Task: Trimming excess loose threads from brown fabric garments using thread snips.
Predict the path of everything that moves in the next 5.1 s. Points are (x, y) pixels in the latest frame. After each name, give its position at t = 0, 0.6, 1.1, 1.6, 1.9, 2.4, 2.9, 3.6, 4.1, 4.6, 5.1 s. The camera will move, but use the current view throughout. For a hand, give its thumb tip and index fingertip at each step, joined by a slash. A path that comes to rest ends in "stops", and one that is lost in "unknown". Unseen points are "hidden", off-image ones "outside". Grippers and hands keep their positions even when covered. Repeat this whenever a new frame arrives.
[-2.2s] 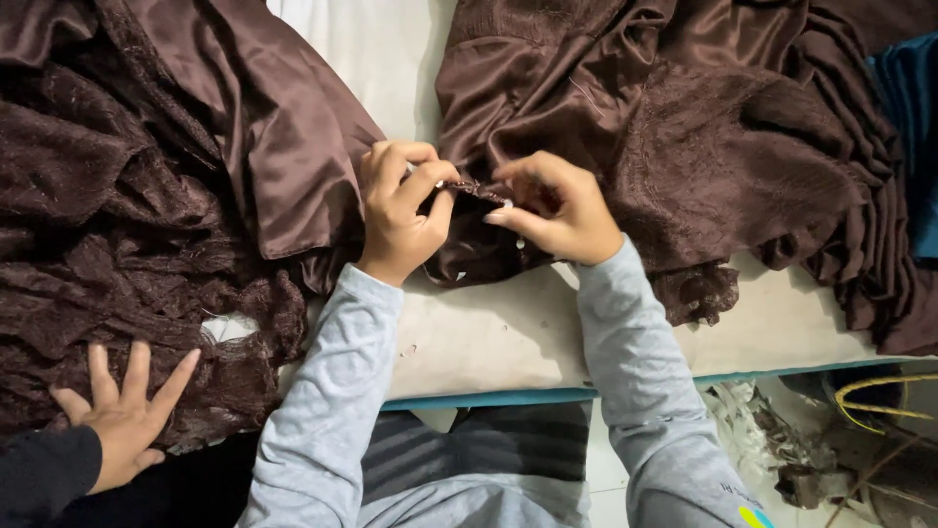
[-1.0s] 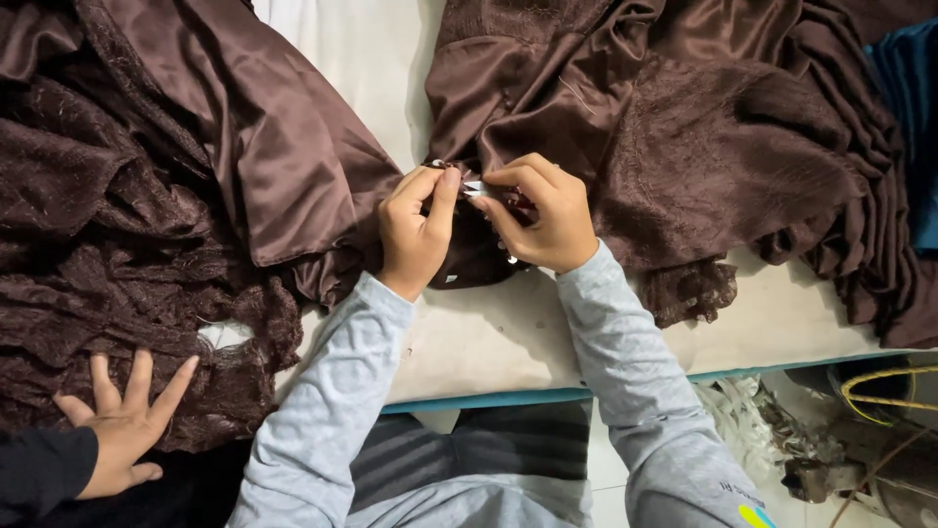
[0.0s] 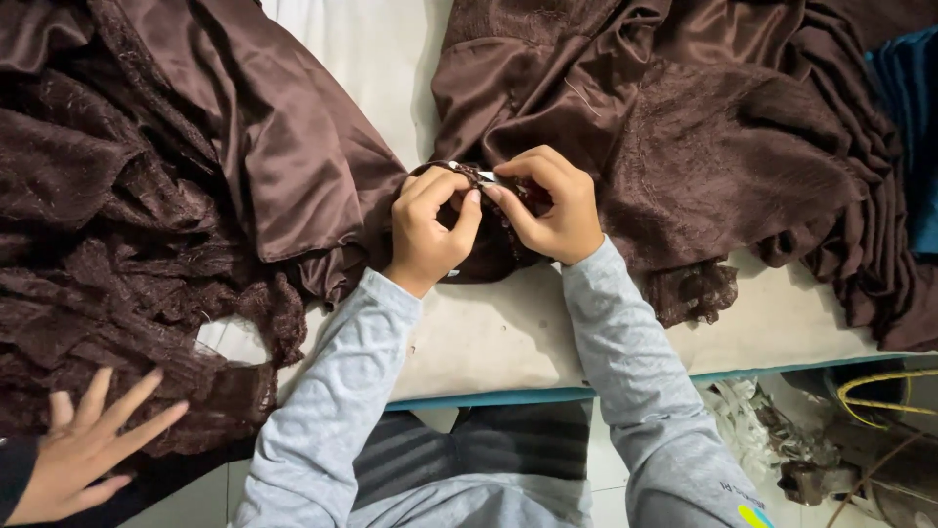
brown satin dress with beaded neckline: (598, 125) (600, 125) (599, 125) (598, 127) (598, 128) (603, 127) (597, 126) (607, 121) (593, 127) (582, 155) (584, 171)
red-handled thread snips: (501, 182) (503, 186) (507, 175) (504, 191) (504, 191) (523, 190) (544, 169) (548, 168) (610, 213) (560, 339) (557, 359)
left hand: (475, 187)/(475, 196) (476, 192)/(475, 199) (474, 190)/(472, 198) (477, 195)/(481, 201) (478, 195)/(483, 201) (476, 189)/(479, 197) (461, 197)/(465, 197) (467, 195)/(451, 221) (406, 211)/(411, 193) (406, 262)/(411, 256) (382, 214)/(400, 220)
right hand: (491, 183)/(495, 169) (493, 184)/(495, 173) (510, 185)/(499, 138) (487, 197)/(497, 175) (489, 196)/(500, 180) (487, 214)/(503, 165) (524, 185)/(509, 173) (525, 188)/(507, 172) (581, 217)/(592, 209) (560, 287)/(553, 286) (611, 285)/(595, 303)

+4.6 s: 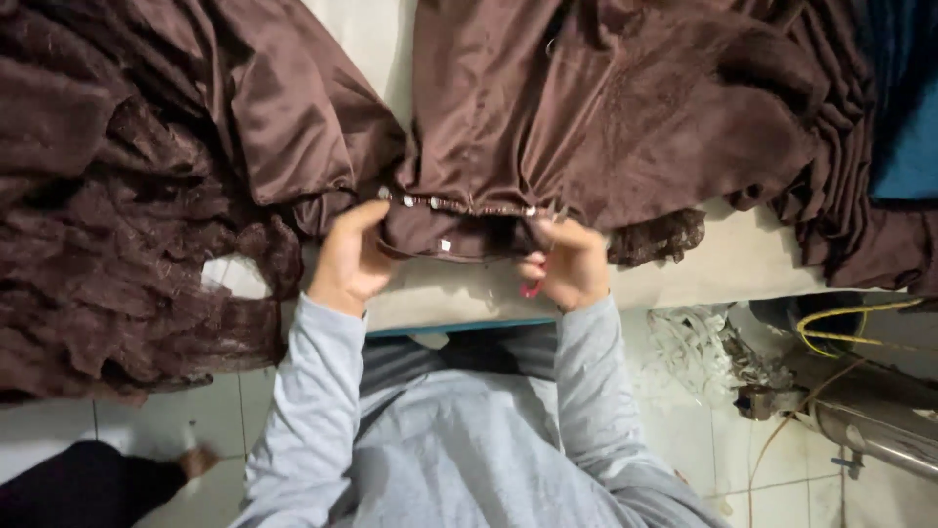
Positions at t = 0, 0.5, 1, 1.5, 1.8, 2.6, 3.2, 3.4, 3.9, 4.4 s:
brown satin dress with beaded neckline: (564, 95) (563, 113) (562, 124) (558, 127) (555, 119) (548, 119) (554, 120) (553, 124) (551, 134) (558, 135)
red-handled thread snips: (536, 271) (532, 288) (536, 288) (557, 300) (545, 291) (510, 267) (520, 261) (518, 261) (526, 282) (526, 289)
left hand: (396, 199)/(401, 194) (372, 153)/(389, 159) (458, 242)/(480, 258) (445, 232)/(412, 198) (452, 235)/(399, 190) (468, 256)/(414, 201) (478, 252)/(427, 196) (477, 253)/(428, 196) (457, 235)/(463, 236) (471, 261)/(474, 264)
right hand: (539, 224)/(533, 223) (583, 223)/(568, 239) (596, 223)/(584, 242) (562, 259)/(546, 250) (583, 257)/(581, 211) (493, 257)/(495, 245) (502, 254)/(508, 238) (504, 256)/(505, 240) (503, 271)/(503, 252) (506, 279)/(511, 258)

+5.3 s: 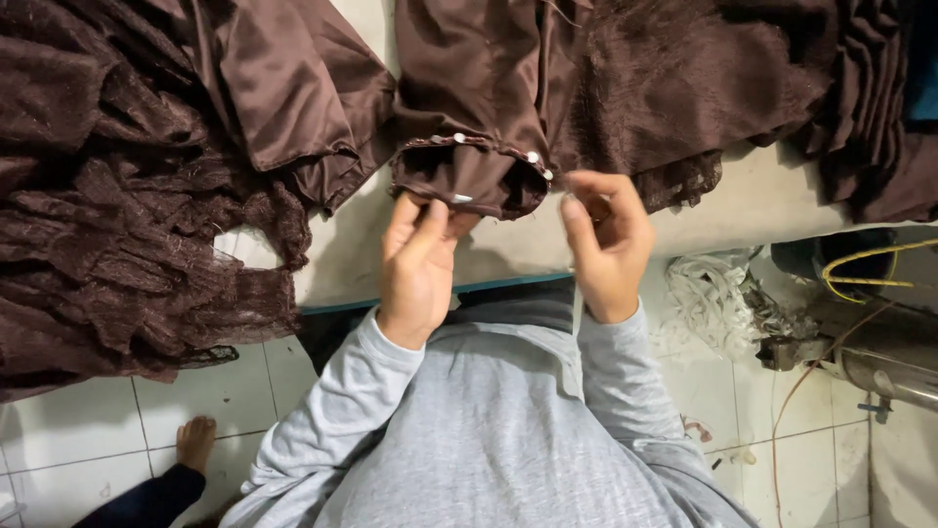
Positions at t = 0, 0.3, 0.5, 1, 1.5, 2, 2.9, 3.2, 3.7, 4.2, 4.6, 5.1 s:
brown satin dress with beaded neckline: (554, 76) (546, 88) (546, 85) (554, 92) (543, 94) (544, 98) (547, 100) (546, 94) (542, 80) (551, 89) (556, 85) (554, 99)
red-handled thread snips: (595, 214) (563, 207) (557, 196) (563, 222) (566, 216) (537, 270) (532, 258) (531, 248) (535, 239) (583, 234) (593, 239) (630, 267)
left hand: (440, 197)/(445, 176) (395, 207)/(398, 187) (377, 206)/(381, 188) (393, 201)/(424, 203) (470, 215)/(475, 207) (473, 238)/(475, 226) (482, 243)/(488, 240) (476, 244)/(480, 236) (462, 280)/(477, 283) (437, 181)/(432, 174) (432, 183)/(430, 183) (483, 228)/(487, 200)
right hand: (567, 196)/(569, 177) (529, 197)/(537, 192) (530, 177)/(532, 191) (552, 203)/(541, 203) (565, 198)/(540, 194) (498, 266)/(522, 237) (504, 257)/(516, 238) (516, 245)/(523, 228) (497, 224)/(512, 222) (546, 215)/(560, 205) (561, 212)/(564, 210) (606, 234)/(606, 235)

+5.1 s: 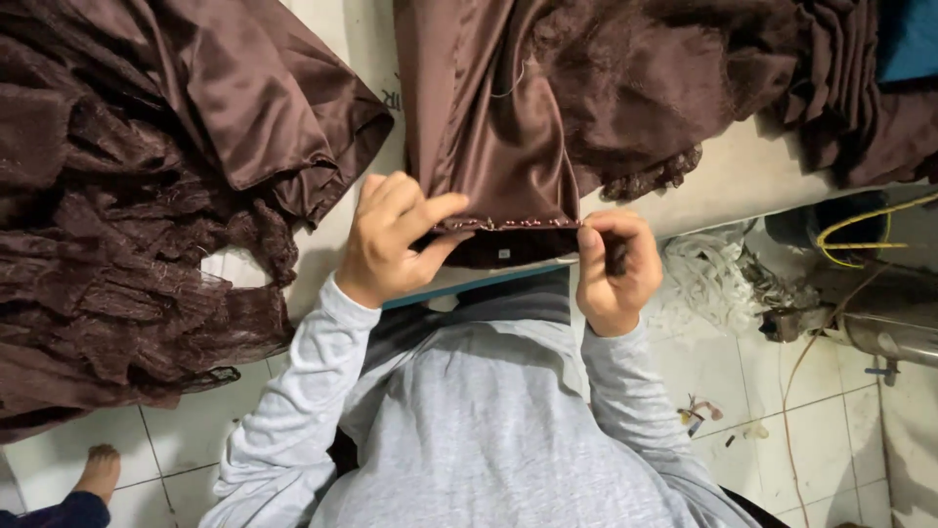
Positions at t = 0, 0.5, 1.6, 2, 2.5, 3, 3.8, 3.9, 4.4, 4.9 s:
brown satin dress with beaded neckline: (528, 95) (534, 105) (540, 96) (536, 98) (532, 106) (492, 99) (481, 91) (480, 87) (459, 82) (449, 91)
red-handled thread snips: (616, 257) (607, 284) (588, 213) (588, 216) (582, 240) (574, 237) (559, 232) (557, 231) (517, 245) (515, 252)
left hand: (465, 230)/(467, 202) (442, 264)/(473, 235) (427, 209)/(434, 201) (467, 243)/(465, 220) (429, 233)/(429, 225) (169, 219)/(132, 213) (517, 226)/(493, 215) (504, 231)/(489, 198) (456, 250)/(439, 237) (387, 231)/(399, 206)
right hand: (589, 226)/(589, 227) (581, 254)/(582, 247) (565, 203)/(550, 215) (566, 205)/(552, 221) (604, 182)/(568, 195) (743, 112)/(769, 118) (520, 231)/(541, 189) (525, 222)/(522, 209) (488, 238)/(491, 217) (508, 215)/(504, 213)

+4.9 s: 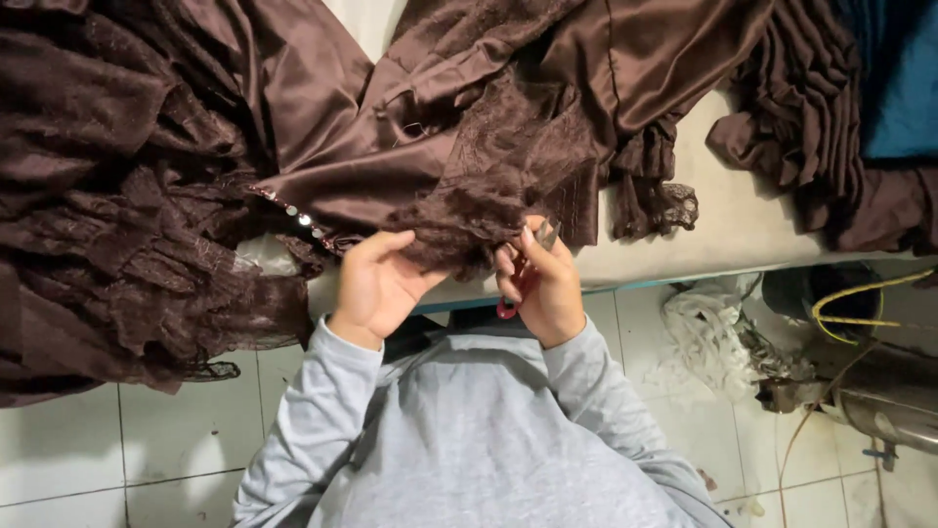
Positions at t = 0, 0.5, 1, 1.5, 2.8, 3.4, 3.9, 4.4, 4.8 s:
brown satin dress with beaded neckline: (484, 117) (482, 120) (498, 133) (488, 127) (490, 124) (474, 136) (472, 147) (471, 126) (474, 130)
red-handled thread snips: (528, 264) (530, 276) (540, 246) hidden hidden (589, 252) hidden hidden hidden
left hand: (414, 231)/(427, 211) (423, 216)/(423, 220) (472, 267)/(483, 263) (478, 259)/(478, 255) (448, 277)/(432, 230) (384, 246)/(391, 243) (410, 278)/(380, 259) (382, 246)/(386, 223) (442, 258)/(447, 252)
right hand: (525, 230)/(520, 228) (523, 245)/(522, 248) (476, 263)/(487, 212) (572, 209)/(544, 168) (488, 289)/(499, 280) (567, 242)/(561, 222) (457, 289)/(463, 273) (495, 313)/(537, 320) (452, 269)/(464, 244)

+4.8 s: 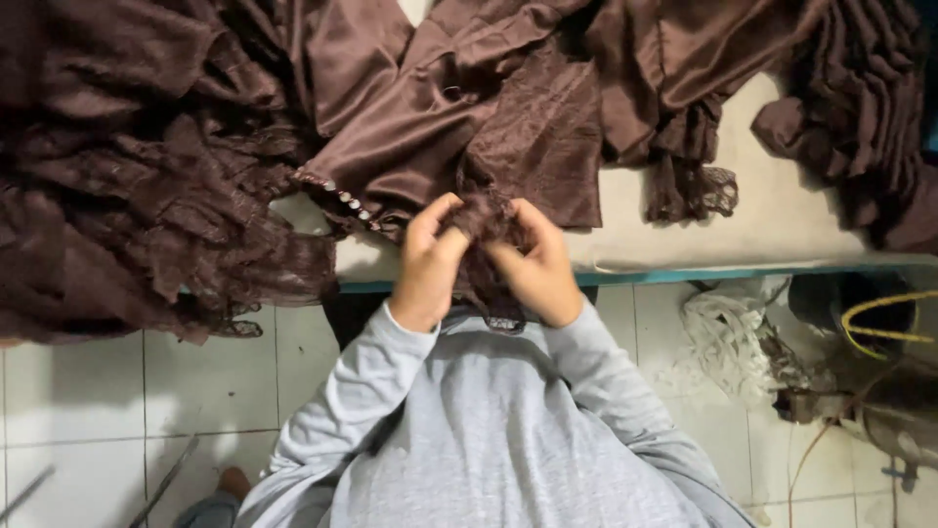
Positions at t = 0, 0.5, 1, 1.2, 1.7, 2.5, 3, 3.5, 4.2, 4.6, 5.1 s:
brown satin dress with beaded neckline: (513, 95) (488, 103) (568, 102) (578, 68) (627, 57) (678, 24) (635, 42) (628, 76) (570, 97) (638, 31) outside
left hand: (472, 224)/(478, 218) (429, 201)/(453, 212) (331, 172)/(280, 139) (428, 189)/(432, 195) (401, 140)/(393, 106) (562, 21)/outside (437, 181)/(413, 188) outside (323, 54)/(325, 40) unknown
right hand: (481, 237)/(494, 213) (513, 223)/(490, 212) outside (755, 185)/(755, 161) (670, 188)/(672, 188) (668, 226)/(678, 194) (681, 181)/(691, 172) (654, 195)/(678, 181) (736, 194)/(745, 198) unknown

